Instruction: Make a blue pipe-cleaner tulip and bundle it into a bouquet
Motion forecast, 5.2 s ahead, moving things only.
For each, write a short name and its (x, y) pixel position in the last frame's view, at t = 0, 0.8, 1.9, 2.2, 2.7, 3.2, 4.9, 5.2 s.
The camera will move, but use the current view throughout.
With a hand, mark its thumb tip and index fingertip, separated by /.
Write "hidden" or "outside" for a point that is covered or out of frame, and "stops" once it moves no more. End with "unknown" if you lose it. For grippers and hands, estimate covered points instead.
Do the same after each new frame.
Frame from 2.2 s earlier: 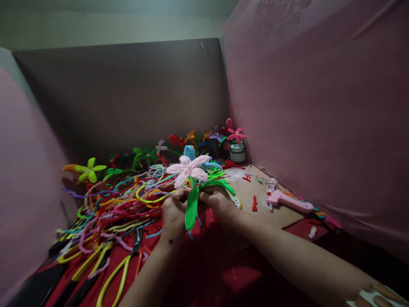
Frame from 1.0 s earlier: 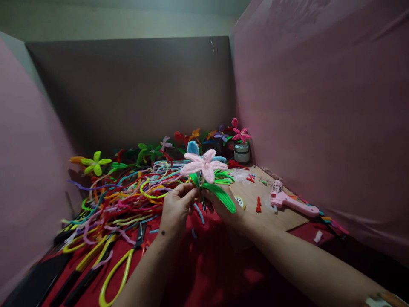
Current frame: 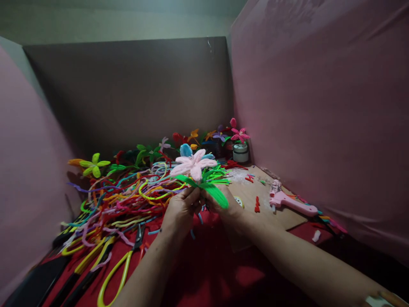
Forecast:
pink and blue pipe-cleaner bouquet with green leaves: (196, 174) (189, 173) (184, 184) (184, 180) (191, 167) (199, 167) (190, 171) (185, 173)

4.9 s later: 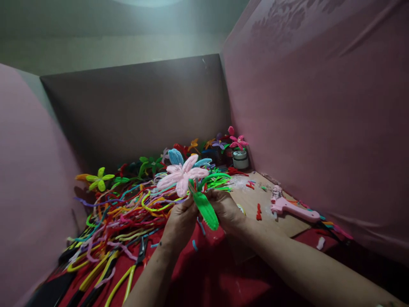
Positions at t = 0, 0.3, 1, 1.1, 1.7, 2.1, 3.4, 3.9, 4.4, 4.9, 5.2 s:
pink and blue pipe-cleaner bouquet with green leaves: (190, 182) (185, 184) (172, 177) (170, 176) (160, 178) (162, 179) (169, 180) (169, 180) (174, 182) (179, 182) (183, 182)
small yellowish tape roll: (240, 209) (236, 212) (231, 216) (229, 212) (194, 201) (197, 204) (199, 205) (197, 207) (195, 205) (190, 209) (191, 214)
right hand: (200, 203)/(202, 202) (199, 204)/(203, 203) (236, 218)/(223, 202) (235, 217)/(223, 197) (214, 193)/(200, 185) (212, 193)/(201, 189) (209, 194)/(209, 197) (201, 208)/(205, 212) (210, 192)/(203, 199) (206, 203)/(202, 193) (203, 208)/(200, 202)

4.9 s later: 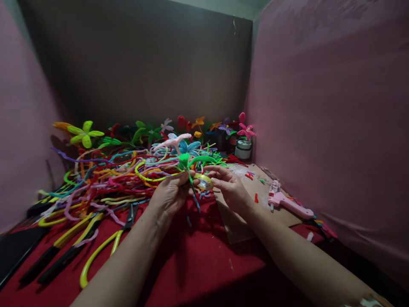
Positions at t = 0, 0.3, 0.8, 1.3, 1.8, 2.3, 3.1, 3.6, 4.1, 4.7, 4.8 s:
small yellowish tape roll: (203, 182) (204, 187) (205, 191) (204, 189) (198, 188) (196, 186) (206, 182) (209, 183) stops
left hand: (190, 174)/(193, 174) (191, 177)/(195, 177) (196, 177)/(198, 179) (192, 177)/(194, 177) (189, 176)/(192, 176) (185, 172)/(188, 172) (187, 171)/(193, 170) (199, 174)/(201, 174) (196, 171)/(199, 171) (187, 173)/(192, 171) (190, 174)/(193, 172)
right hand: (212, 181)/(208, 170) (209, 185)/(205, 179) (206, 186)/(211, 187) (211, 185)/(212, 189) (208, 192)/(207, 198) (212, 195)/(207, 193) (208, 182)/(205, 177) (208, 180)/(202, 175) (208, 182)/(203, 176) (214, 181)/(216, 160) (213, 182)/(214, 161)

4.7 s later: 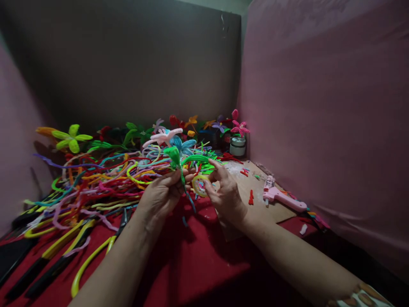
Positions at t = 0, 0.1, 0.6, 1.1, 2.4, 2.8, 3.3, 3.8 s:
pink and blue pipe-cleaner bouquet with green leaves: (175, 151) (178, 153) (180, 152) (182, 152) (196, 157) (202, 158) stops
small yellowish tape roll: (202, 186) (202, 186) (206, 185) (202, 195) (209, 187) (213, 192) stops
left hand: (180, 173)/(184, 172) (183, 175)/(186, 173) (189, 176)/(192, 174) (188, 176)/(192, 175) (203, 180)/(205, 184) (207, 182)/(207, 189) (206, 183)/(207, 185) (207, 183)/(208, 188)
right hand: (207, 181)/(209, 159) (206, 182)/(206, 161) (204, 185)/(204, 164) (202, 187)/(200, 171) (203, 181)/(208, 184) (202, 178)/(209, 183) (206, 178)/(207, 180) (204, 179)/(206, 181)

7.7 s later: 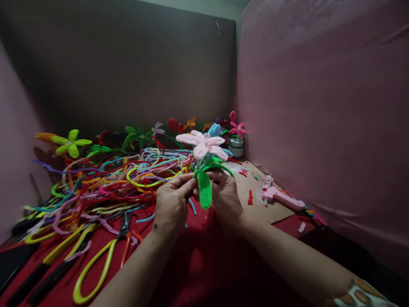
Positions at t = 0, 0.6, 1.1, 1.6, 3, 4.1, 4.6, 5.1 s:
pink and blue pipe-cleaner bouquet with green leaves: (204, 157) (200, 163) (201, 166) (208, 160) (204, 157) (203, 156) (198, 158) (200, 157)
small yellowish tape roll: hidden hidden hidden hidden (208, 196) (202, 195) (199, 195) (196, 191)
left hand: (200, 178)/(198, 176) (200, 187)/(198, 186) (199, 191)/(201, 197) (207, 186)/(202, 191) (203, 179)/(201, 186) (198, 176)/(196, 187) (197, 179)/(194, 183) (196, 179)/(194, 187)
right hand: (200, 178)/(198, 182) (203, 181)/(206, 188) unknown

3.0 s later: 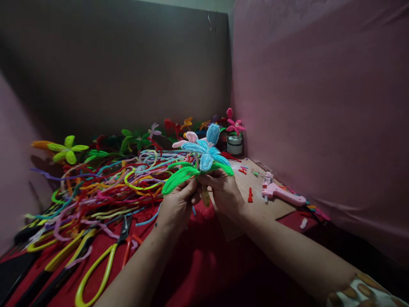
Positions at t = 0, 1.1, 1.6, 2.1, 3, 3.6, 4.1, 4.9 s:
pink and blue pipe-cleaner bouquet with green leaves: (200, 158) (199, 156) (194, 158) (196, 157) (196, 160) (187, 154) (189, 152) (182, 146)
small yellowish tape roll: (205, 197) (200, 196) (196, 196) (194, 192) (195, 195) (190, 190) (195, 188) (206, 186)
left hand: (200, 180)/(198, 187) (195, 177)/(194, 188) (194, 180)/(192, 185) (193, 180)/(191, 188) (194, 181)/(198, 183) (187, 178)/(189, 186) (191, 179)/(190, 184) (188, 179)/(184, 189)

